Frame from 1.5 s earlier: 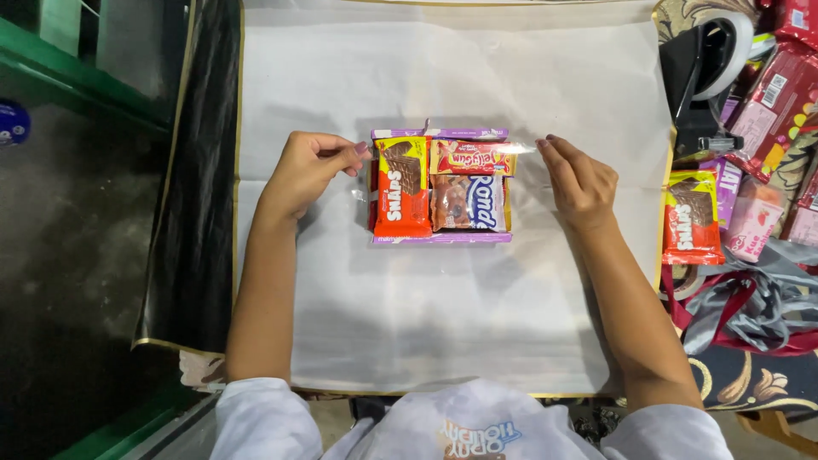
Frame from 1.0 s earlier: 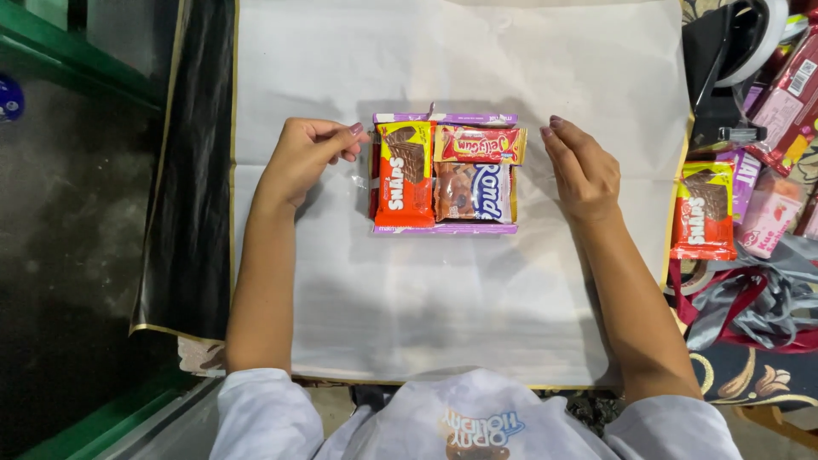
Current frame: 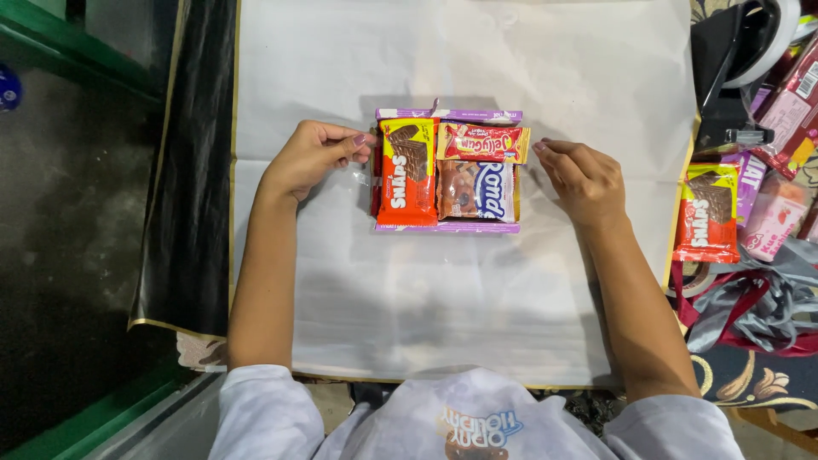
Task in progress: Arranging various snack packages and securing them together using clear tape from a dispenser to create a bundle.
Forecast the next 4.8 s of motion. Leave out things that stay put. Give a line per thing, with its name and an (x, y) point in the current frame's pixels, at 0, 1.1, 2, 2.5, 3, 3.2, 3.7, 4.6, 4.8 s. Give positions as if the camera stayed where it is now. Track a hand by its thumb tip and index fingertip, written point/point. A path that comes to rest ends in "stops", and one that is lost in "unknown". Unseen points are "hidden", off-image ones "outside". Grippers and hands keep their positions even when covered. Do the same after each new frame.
long purple snack pack: (447, 227) (447, 227) (447, 227) (447, 227) (447, 227) (447, 227) (447, 227) (434, 228) (430, 227)
left hand: (367, 140)/(369, 140) (372, 147)/(370, 140) (375, 151)/(373, 142) (378, 152)/(373, 143) (373, 150)/(368, 137) (359, 114)/(360, 108) (430, 184)/(433, 150) (434, 210)/(449, 175) (432, 210)/(449, 176)
right hand: (542, 145)/(540, 155) (531, 157)/(536, 161) (524, 161)/(523, 163) (519, 160)/(521, 163) (533, 148)/(527, 148) (549, 143)/(536, 132) (499, 225)/(479, 178) (453, 231)/(454, 226) (453, 229)/(446, 229)

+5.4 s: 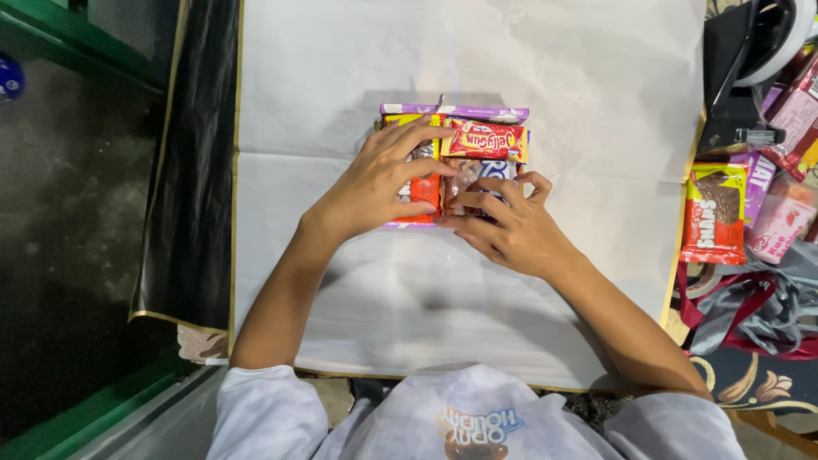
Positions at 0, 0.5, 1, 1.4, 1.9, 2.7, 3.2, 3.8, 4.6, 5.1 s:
long purple snack pack: (432, 225) (426, 225) (435, 227) (453, 226) stops
left hand: (434, 208)/(448, 177) (433, 206)/(447, 177) (435, 208)/(446, 178) (437, 175)/(448, 145) (439, 176)/(449, 147) (346, 148)/(329, 109) (365, 141)/(354, 91) (361, 163)/(358, 129) (306, 213)/(289, 182) (391, 302)/(411, 286)
right hand: (454, 226)/(447, 221) (449, 240)/(439, 223) (452, 246)/(442, 215) (473, 205)/(476, 154) (489, 187)/(493, 143) (561, 141)/(564, 105) (540, 143)/(555, 104) (530, 182)/(542, 140) (596, 230)/(629, 196) (521, 293)/(537, 254)

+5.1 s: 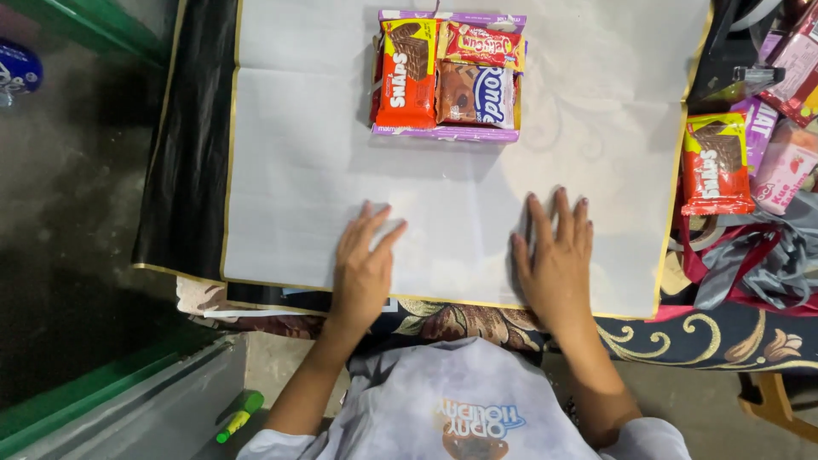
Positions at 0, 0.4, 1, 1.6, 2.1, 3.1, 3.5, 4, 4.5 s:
left hand: (385, 247)/(405, 230) (444, 287)/(455, 257) (357, 198)/(337, 145) (372, 92)/(288, 24) (366, 99)/(362, 122) (361, 95)/(364, 103) (371, 95)/(369, 103) (371, 100)/(371, 108) (388, 81)/(371, 109)
right hand: (516, 236)/(532, 198) (474, 271)/(481, 228) (541, 182)/(553, 154) (518, 112)/(603, 35) (530, 103)/(523, 121) (524, 137)/(521, 121) (520, 135)/(520, 120) (524, 124)/(525, 120) (526, 94)/(513, 99)

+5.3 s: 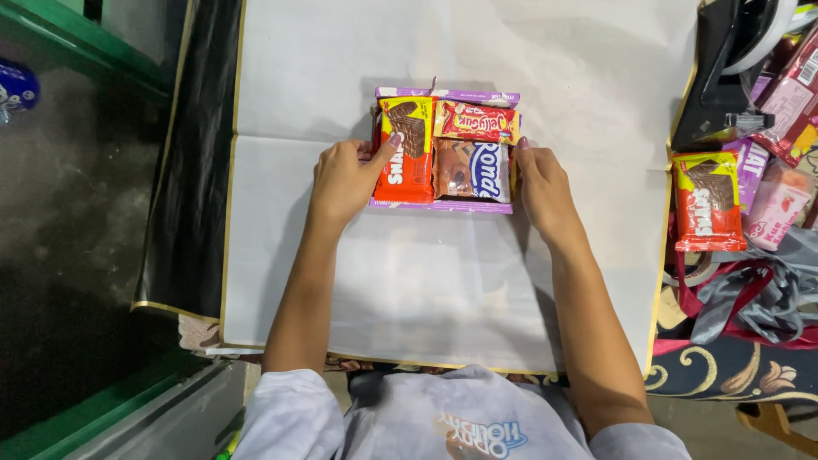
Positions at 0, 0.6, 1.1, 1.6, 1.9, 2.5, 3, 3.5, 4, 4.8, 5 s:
left hand: (404, 139)/(375, 153) (358, 160)/(369, 151) (361, 168)/(363, 154) (360, 162)/(360, 159) (346, 151)/(349, 147) (367, 163)/(361, 159) (364, 157)/(370, 172) (381, 143)/(341, 126) (511, 218)/(503, 139) (487, 217)/(497, 144) (485, 217)/(496, 144)
right hand: (515, 133)/(507, 156) (517, 132)/(510, 135) (422, 209)/(418, 163) (422, 209)/(417, 164) unknown

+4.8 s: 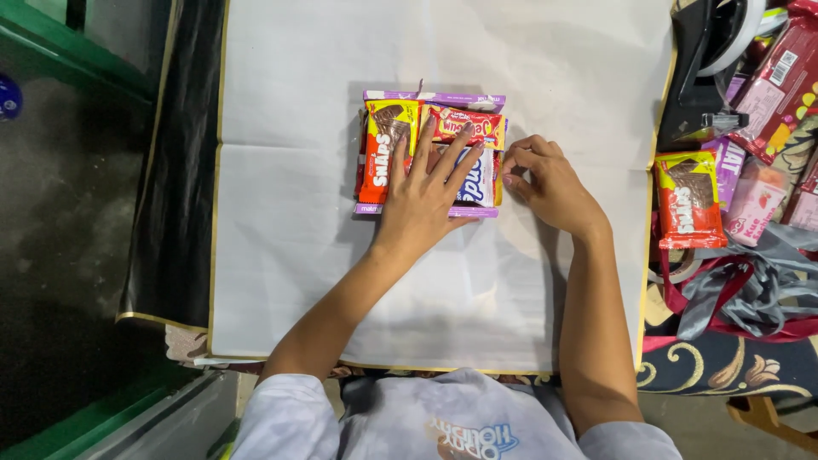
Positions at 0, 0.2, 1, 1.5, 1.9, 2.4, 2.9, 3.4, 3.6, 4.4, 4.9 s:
left hand: (475, 218)/(482, 144) (473, 218)/(481, 144) (474, 217)/(482, 144) (473, 216)/(480, 146) (474, 215)/(478, 143) (465, 220)/(481, 147) (442, 209)/(470, 138) (441, 216)/(451, 149) (443, 213)/(449, 150) (438, 216)/(453, 146) (400, 221)/(326, 119)
right hand: (502, 180)/(500, 176) (515, 177)/(514, 178) (507, 170)/(513, 173) (499, 175)/(496, 177) (497, 174)/(498, 174) (529, 139)/(516, 128) (466, 65)/(461, 106) (486, 94)/(470, 100) (491, 91)/(466, 100) (502, 86)/(474, 90) (525, 154)/(512, 161)

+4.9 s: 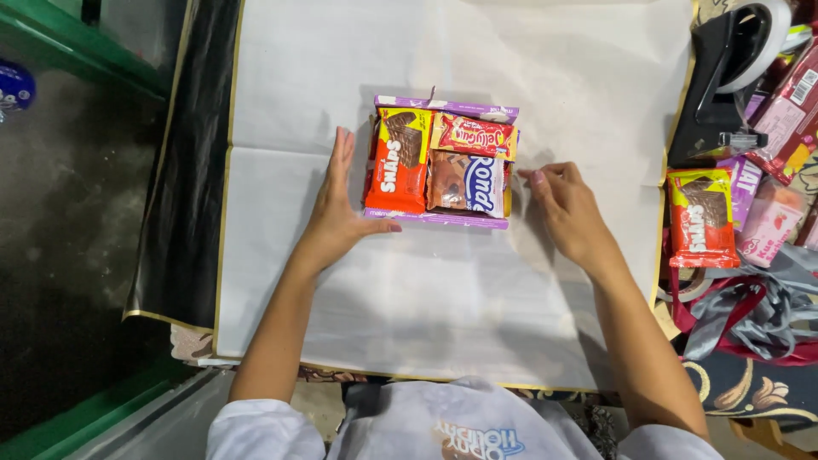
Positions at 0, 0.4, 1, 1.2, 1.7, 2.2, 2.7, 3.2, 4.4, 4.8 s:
taped bundle of snack packs: (441, 161) (442, 164) (446, 160) (447, 160) (448, 162) (447, 157) (450, 148) (454, 141) (518, 132) (496, 154)
left hand: (407, 233)/(337, 130) (385, 170)/(366, 146) (397, 159)/(360, 149) (396, 155)/(361, 147) (401, 154)/(378, 135) (379, 164)/(346, 133) (483, 280)/(497, 258) (482, 285)/(494, 263) (469, 256)/(448, 222) (471, 251)/(448, 222)
right hand: (535, 170)/(521, 175) (516, 169)/(506, 190) (518, 159)/(498, 182) (516, 158)/(497, 182) (481, 142)/(497, 160) (468, 162)/(473, 161) (481, 154)/(475, 164) (487, 147)/(480, 164) (561, 146)/(549, 155) (528, 163)/(524, 162)

